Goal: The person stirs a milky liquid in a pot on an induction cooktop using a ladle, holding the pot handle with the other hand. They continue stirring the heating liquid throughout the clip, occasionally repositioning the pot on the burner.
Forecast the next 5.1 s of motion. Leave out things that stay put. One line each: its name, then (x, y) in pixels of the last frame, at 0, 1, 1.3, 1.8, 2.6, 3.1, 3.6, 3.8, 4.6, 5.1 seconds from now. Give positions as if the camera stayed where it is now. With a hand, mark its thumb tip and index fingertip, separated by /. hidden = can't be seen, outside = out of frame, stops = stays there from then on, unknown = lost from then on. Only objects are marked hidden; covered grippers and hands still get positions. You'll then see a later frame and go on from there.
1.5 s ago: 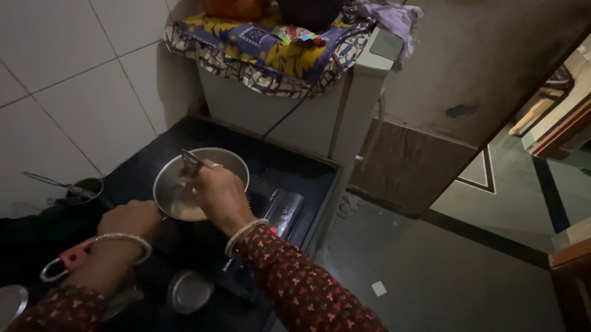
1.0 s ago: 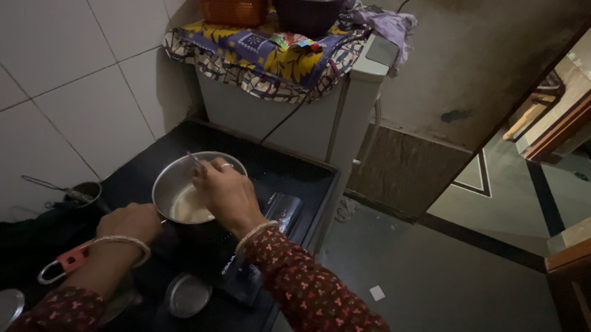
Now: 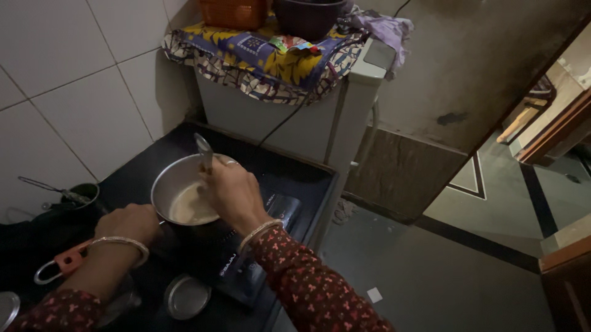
steel ladle with dark handle: (208, 167) (211, 179) (208, 173) (200, 183) (201, 176) (228, 174) (212, 183) (212, 183) (211, 180) (206, 183)
left hand: (149, 231)/(145, 229) (155, 234)/(147, 226) (149, 226)/(146, 224) (154, 228)/(148, 225) (155, 226)/(150, 224) (154, 233)/(147, 228) (159, 226)/(144, 202) (160, 230)/(153, 184) (187, 242)/(163, 182) (163, 236)/(146, 185)
right hand: (201, 188)/(204, 169) (218, 184)/(209, 171) (202, 189)/(204, 178) (212, 189)/(196, 176) (203, 181)/(195, 172) (223, 183)/(218, 178) (214, 189)/(205, 183) (215, 190)/(205, 179) (211, 188)/(202, 183) (206, 190)/(200, 183)

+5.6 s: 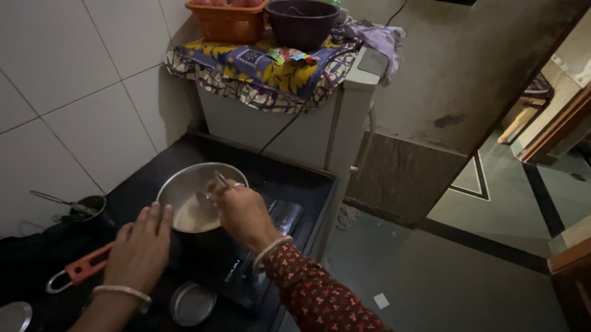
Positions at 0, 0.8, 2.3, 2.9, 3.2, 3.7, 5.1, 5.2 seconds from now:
steel ladle with dark handle: (214, 188) (210, 195) (154, 187) (159, 191) (140, 191) (167, 201) (144, 188) (143, 190)
left hand: (160, 236)/(166, 205) (162, 244)/(174, 210) (175, 202)/(171, 204) (182, 203)/(183, 203) (162, 200)/(163, 200) (186, 193)/(187, 198) (158, 188)/(162, 200) (156, 188)/(156, 203)
right hand: (221, 199)/(211, 190) (213, 205)/(203, 192) (224, 234)/(238, 196) (229, 236)/(241, 199) (229, 230)/(241, 195) (230, 219)/(248, 186) (231, 219)/(244, 187) (231, 220)/(244, 187)

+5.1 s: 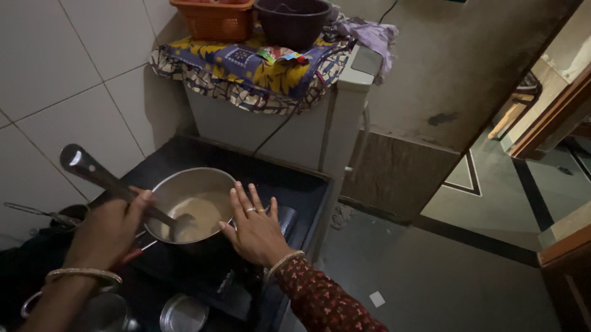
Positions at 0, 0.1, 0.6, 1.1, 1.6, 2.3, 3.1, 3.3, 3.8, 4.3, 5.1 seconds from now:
steel ladle with dark handle: (129, 195) (129, 196) (143, 201) (112, 199) (134, 203) (124, 199) (117, 198) (131, 199) (122, 200) (126, 203) (121, 200)
left hand: (144, 194)/(149, 206) (142, 194)/(144, 209) (161, 197)/(162, 208) (133, 195)/(134, 205) (151, 199)/(150, 203) (146, 193)/(147, 201) (142, 194)/(141, 203) (153, 192)/(153, 197) (141, 203)/(139, 213) (147, 200)/(148, 205) (138, 202)/(136, 209)

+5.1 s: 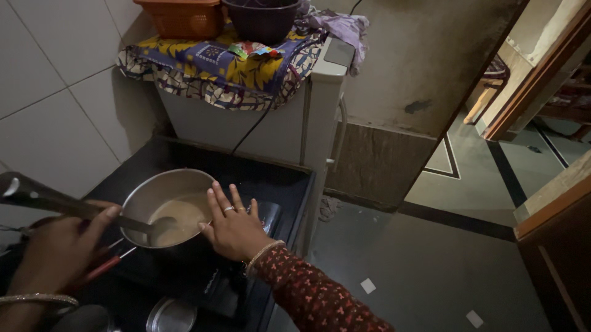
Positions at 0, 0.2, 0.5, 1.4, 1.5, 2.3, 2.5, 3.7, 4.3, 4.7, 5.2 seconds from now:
steel ladle with dark handle: (89, 211) (89, 211) (107, 211) (105, 211) (107, 211) (95, 215) (109, 216) (96, 218) (79, 220) (98, 221) (78, 219)
left hand: (108, 212)/(106, 219) (109, 211)/(110, 216) (126, 210)/(123, 215) (125, 208)/(124, 211) (129, 209)/(127, 212) (121, 211)/(121, 210) (130, 213)/(131, 211) (111, 216)/(110, 225) (105, 216)/(107, 218) (118, 217)/(121, 221) (94, 216)/(99, 220)

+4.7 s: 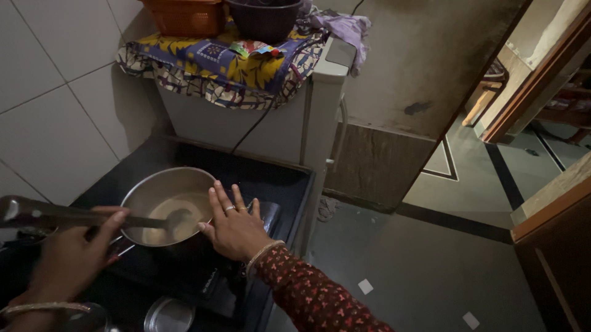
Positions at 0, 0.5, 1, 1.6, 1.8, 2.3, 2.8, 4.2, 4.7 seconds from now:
steel ladle with dark handle: (97, 219) (77, 217) (102, 216) (85, 212) (95, 209) (96, 209) (98, 207) (108, 206) (89, 206)
left hand: (118, 216)/(121, 220) (94, 215)/(98, 218) (122, 213)/(123, 216) (101, 211)/(103, 218) (121, 206)/(121, 208) (111, 212)/(112, 218) (121, 205)/(121, 204) (128, 202)/(130, 206) (106, 209)/(105, 218)
right hand: (201, 223)/(213, 190) (200, 222)/(213, 187) (200, 224)/(215, 187) (195, 232)/(214, 186) (194, 235)/(215, 186) (195, 243)/(216, 187) (194, 246)/(216, 187) (197, 246)/(214, 187) (196, 226)/(216, 184)

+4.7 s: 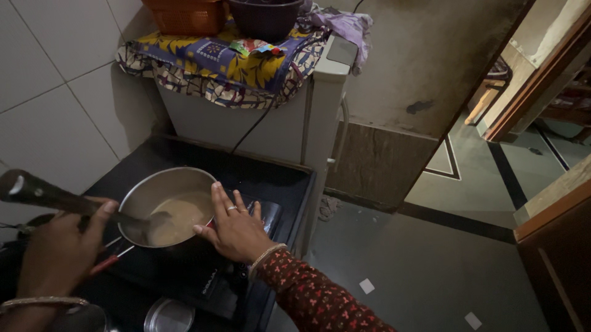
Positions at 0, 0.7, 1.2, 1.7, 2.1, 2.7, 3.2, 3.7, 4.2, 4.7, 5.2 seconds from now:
steel ladle with dark handle: (89, 207) (102, 210) (81, 211) (99, 212) (85, 213) (123, 213) (98, 215) (118, 215) (91, 213) (119, 214) (93, 213)
left hand: (106, 210)/(104, 219) (120, 212)/(116, 222) (108, 207)/(106, 212) (115, 213)/(115, 217) (103, 213)/(103, 221) (140, 212)/(141, 213) (122, 220)/(114, 223) (139, 211)/(138, 213) (110, 211)/(109, 219) (137, 211)/(139, 217) (116, 212)/(110, 224)

